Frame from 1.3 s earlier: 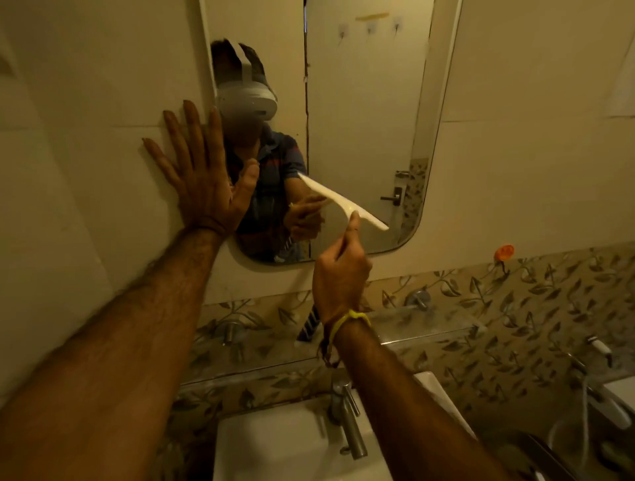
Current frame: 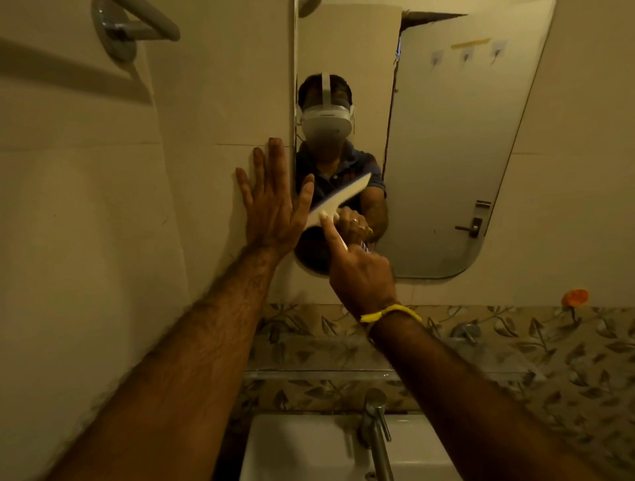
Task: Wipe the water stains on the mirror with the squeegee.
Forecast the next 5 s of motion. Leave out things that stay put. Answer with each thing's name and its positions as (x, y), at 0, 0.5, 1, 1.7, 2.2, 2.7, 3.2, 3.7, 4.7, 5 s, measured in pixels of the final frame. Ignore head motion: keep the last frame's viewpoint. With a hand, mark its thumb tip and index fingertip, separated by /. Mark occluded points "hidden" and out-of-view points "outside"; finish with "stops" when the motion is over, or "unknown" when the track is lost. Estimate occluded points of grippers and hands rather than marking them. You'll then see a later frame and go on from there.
white squeegee with striped handle: (327, 212) (381, 275) (400, 215) (419, 244) (460, 250) (502, 132) (417, 273) (485, 41) outside (382, 98)
left hand: (309, 183)/(277, 147) (321, 194)/(285, 157) (331, 196)/(288, 158) (334, 196)/(289, 166) (347, 199)/(298, 165) (353, 168)/(299, 133) (353, 179)/(302, 143) (333, 94)/(286, 46) (301, 69)/(257, 22) (306, 119)/(270, 76)
right hand: (343, 250)/(331, 214) (391, 314)/(382, 274) (404, 244)/(409, 207) (419, 285)/(426, 246) (459, 275)/(468, 242) (497, 157)/(520, 128) (424, 291)/(426, 274) (504, 41)/(503, 26) (397, 2)/outside (366, 133)/(388, 91)

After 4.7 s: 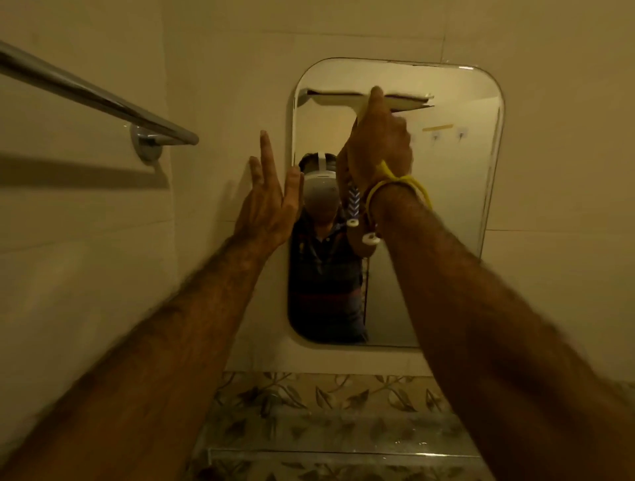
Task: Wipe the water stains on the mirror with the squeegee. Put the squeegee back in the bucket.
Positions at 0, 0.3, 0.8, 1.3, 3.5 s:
white squeegee with striped handle: (369, 105) (365, 188) (367, 361) (461, 438) outside
left hand: (296, 166)/(261, 132) (299, 204)/(270, 170) (320, 303)/(294, 267) (409, 468)/(383, 415) outside
right hand: (373, 119)/(382, 88) (352, 215)/(370, 183) (369, 367)/(366, 349) (467, 460)/(470, 447) outside

